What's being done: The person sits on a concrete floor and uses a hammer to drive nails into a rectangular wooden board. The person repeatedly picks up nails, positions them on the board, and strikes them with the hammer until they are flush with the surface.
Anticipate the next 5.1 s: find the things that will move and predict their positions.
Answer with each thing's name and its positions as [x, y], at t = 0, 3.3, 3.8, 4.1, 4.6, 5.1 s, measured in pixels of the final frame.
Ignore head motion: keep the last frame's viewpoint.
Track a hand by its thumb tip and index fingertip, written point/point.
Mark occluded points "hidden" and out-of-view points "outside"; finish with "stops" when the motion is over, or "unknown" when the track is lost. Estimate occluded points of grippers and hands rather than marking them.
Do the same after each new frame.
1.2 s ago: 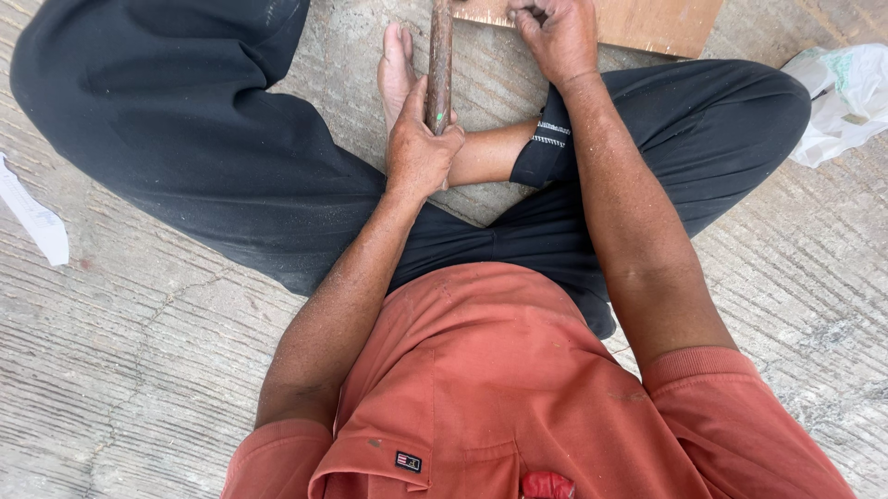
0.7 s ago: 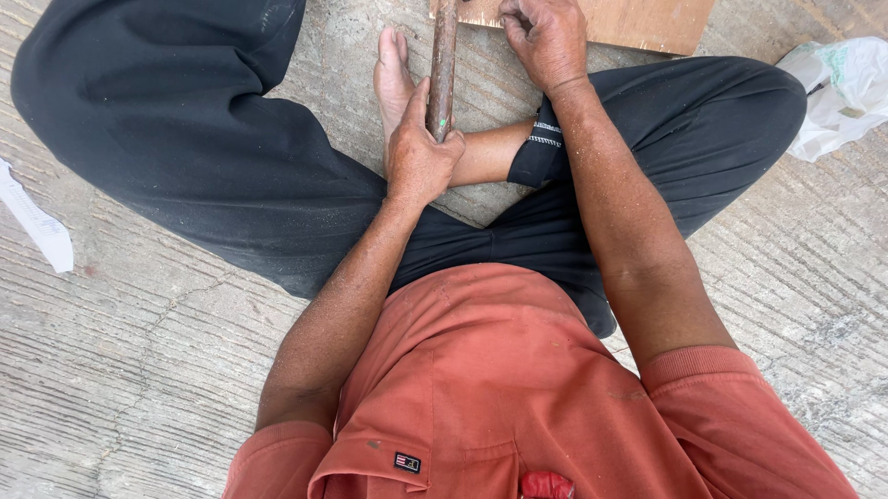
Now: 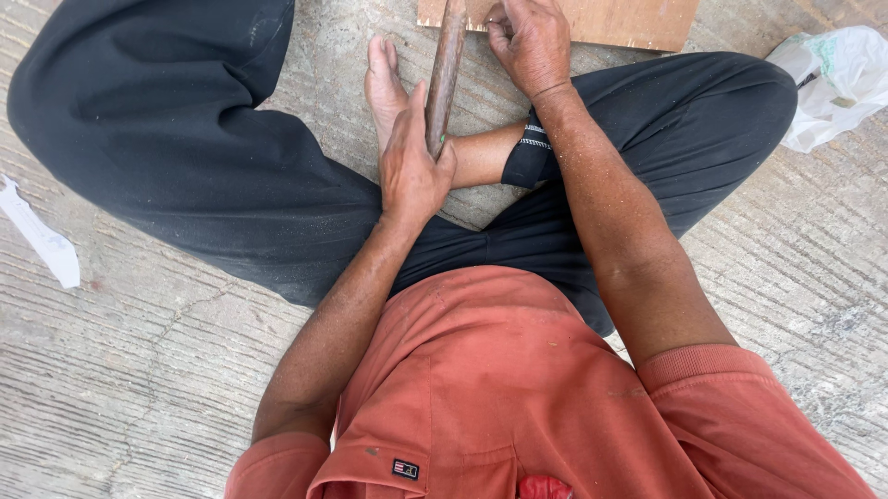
hammer with wooden handle: [445, 72] [444, 52] [436, 102] [415, 101] [454, 78] [444, 78]
left hand: [448, 139]/[419, 83] [448, 142]/[426, 113] [450, 145]/[430, 111] [452, 140]/[427, 104] [448, 137]/[427, 120] [443, 136]/[420, 110]
right hand: [493, 20]/[496, 9] [487, 56]/outside [488, 51]/outside [488, 54]/outside [488, 53]/outside [486, 52]/outside

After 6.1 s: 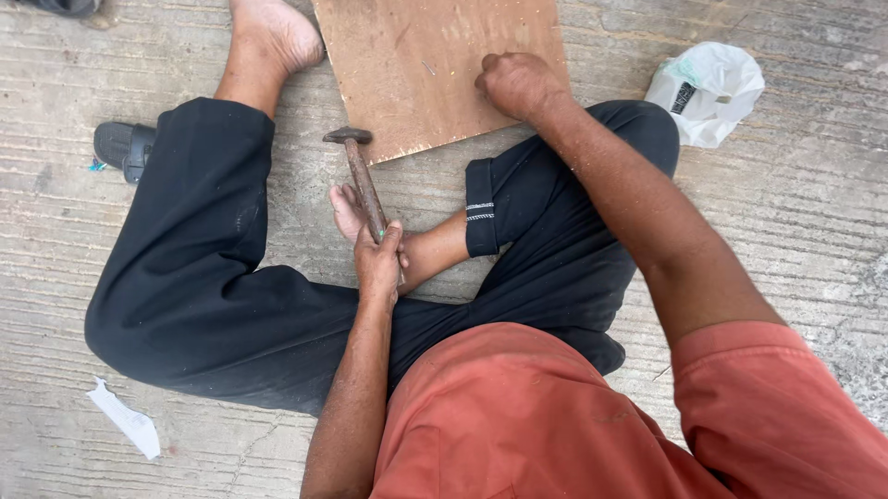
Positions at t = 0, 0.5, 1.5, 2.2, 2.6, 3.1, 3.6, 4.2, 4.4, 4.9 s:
hammer with wooden handle: [368, 197] [373, 190] [343, 91] [344, 180] [378, 179] [382, 185] [383, 183] [401, 170] [396, 174] [381, 172]
rectangular wooden board: [441, 58] [441, 58] [405, 57] [395, 92] [386, 102] stops
small metal nail: hidden hidden hidden [451, 117] [411, 117] hidden hidden hidden hidden [402, 124]
left hand: [398, 220]/[394, 221] [403, 217]/[398, 217] [378, 141]/[350, 112] [382, 215]/[358, 185] [408, 215]/[397, 194] [409, 215]/[404, 204] [409, 217]/[403, 207] [420, 221]/[401, 208] [417, 221]/[398, 211] [408, 218]/[389, 208]
right hand: [495, 91]/[490, 88] [500, 86]/[506, 84] [515, 98]/[523, 96] [450, 115]/[444, 99] [409, 114]/[407, 111] [408, 109]/[418, 106] unknown

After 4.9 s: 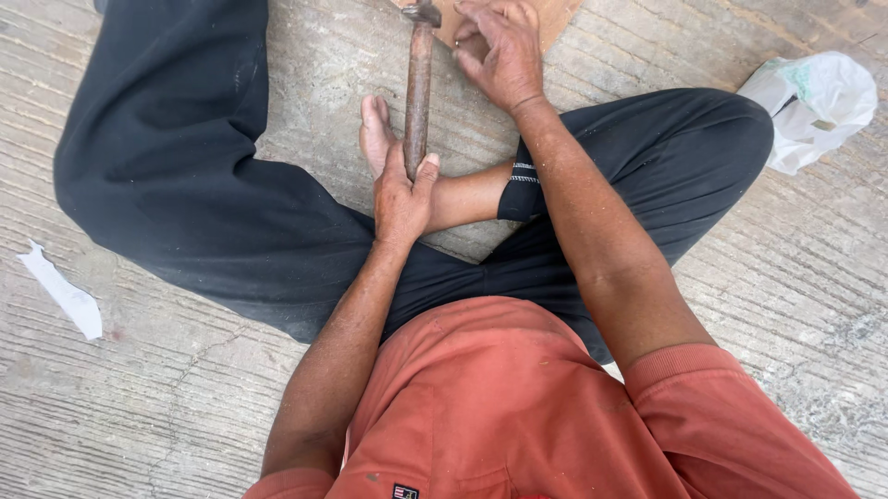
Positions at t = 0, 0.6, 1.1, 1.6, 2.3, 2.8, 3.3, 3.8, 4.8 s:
hammer with wooden handle: [418, 94] [423, 96] [422, 109] [423, 87] [410, 80] [432, 94] [433, 105] [428, 128] [436, 160]
left hand: [435, 158]/[414, 140] [432, 169]/[419, 153] [437, 171]/[417, 145] [433, 165]/[408, 141] [428, 157]/[402, 128] [432, 164]/[411, 138] [429, 161]/[404, 130] [434, 180]/[421, 168] [452, 195]/[437, 171]
right hand: [460, 53]/[458, 6] [466, 65]/[473, 16] [465, 66]/[472, 13] [466, 67]/outside [508, 55]/outside [515, 59]/outside [514, 56]/outside [484, 20]/outside outside

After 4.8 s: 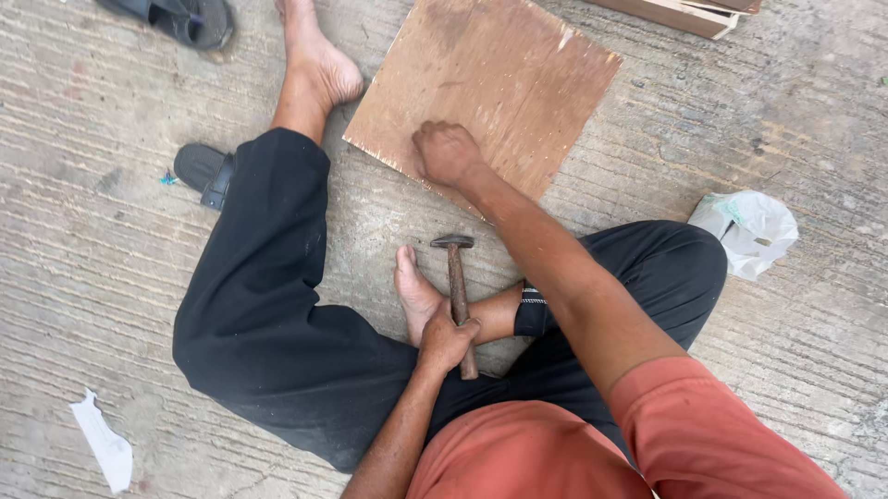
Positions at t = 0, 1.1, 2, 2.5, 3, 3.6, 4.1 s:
hammer with wooden handle: [459, 294] [469, 328] [469, 328] [469, 328] [469, 328] [471, 317] [468, 291]
rectangular wooden board: [483, 100] [483, 120] [527, 161] [530, 168] [534, 160] [545, 162] [545, 162]
small metal nail: hidden hidden hidden [623, 168] [614, 170] [543, 196] [517, 208]
left hand: [474, 321]/[458, 301] [464, 229]/[450, 211] [439, 183]/[428, 156] [423, 176]/[425, 170] [425, 156]/[429, 153] [497, 367]/[478, 326] [479, 352]/[461, 296]
right hand: [430, 151]/[434, 148] [608, 129]/[611, 122] [636, 170]/[639, 171] [621, 174]/[620, 162] [611, 175]/[604, 165] [544, 193]/[545, 188] [515, 196]/[514, 190]

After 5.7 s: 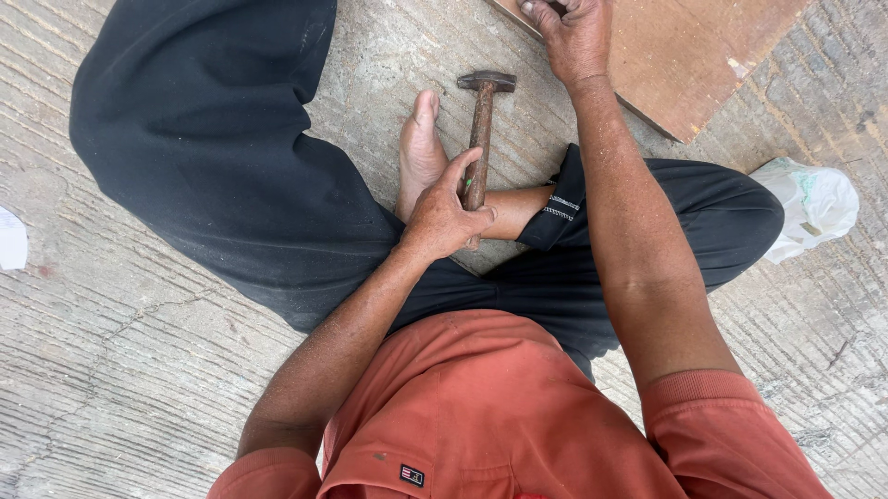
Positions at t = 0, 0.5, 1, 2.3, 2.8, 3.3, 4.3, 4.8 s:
hammer with wooden handle: [479, 147] [469, 145] [472, 77] [473, 62] [494, 56] [482, 72] [450, 86] [469, 83]
left hand: [491, 213]/[474, 150] [477, 186]/[457, 154] [479, 161]/[454, 115] [474, 136]/[448, 102] [480, 142]/[462, 102] [473, 133]/[448, 98] [479, 149]/[440, 97] [457, 141]/[436, 132]
right hand: outside [516, 1]/outside [518, 6]/outside [511, 36]/outside [505, 34]/outside stops

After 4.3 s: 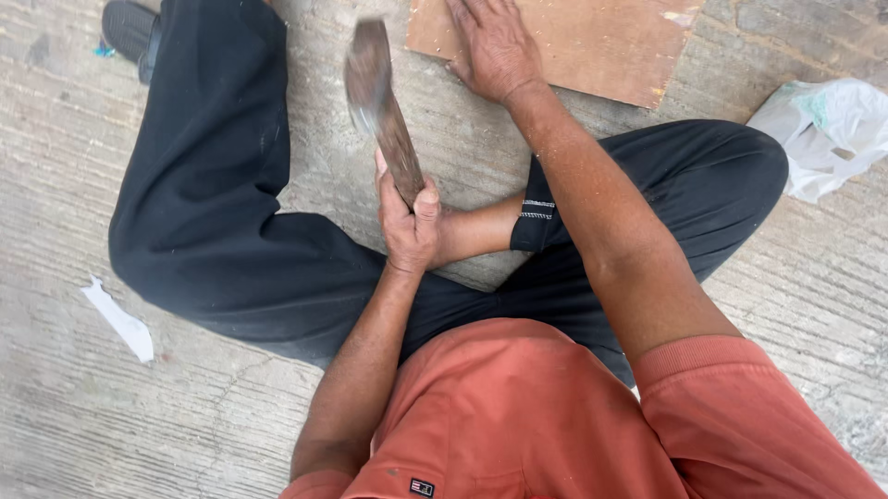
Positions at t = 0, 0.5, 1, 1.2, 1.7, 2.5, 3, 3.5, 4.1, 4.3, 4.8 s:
hammer with wooden handle: [391, 132] [425, 117] [380, 128] [427, 114] [424, 147] [444, 146] stops
left hand: [432, 177]/[390, 143] [427, 172]/[413, 168] [426, 169]/[395, 142] [440, 172]/[423, 169] [436, 182]/[435, 191] [468, 174]/[460, 179] [471, 175]/[462, 180] stops
right hand: [450, 63]/outside [448, 67]/outside [449, 63]/outside [450, 71]/outside [509, 77]/[522, 20] [786, 130]/[789, 125] outside outside [600, 3]/outside [613, 1]/outside outside

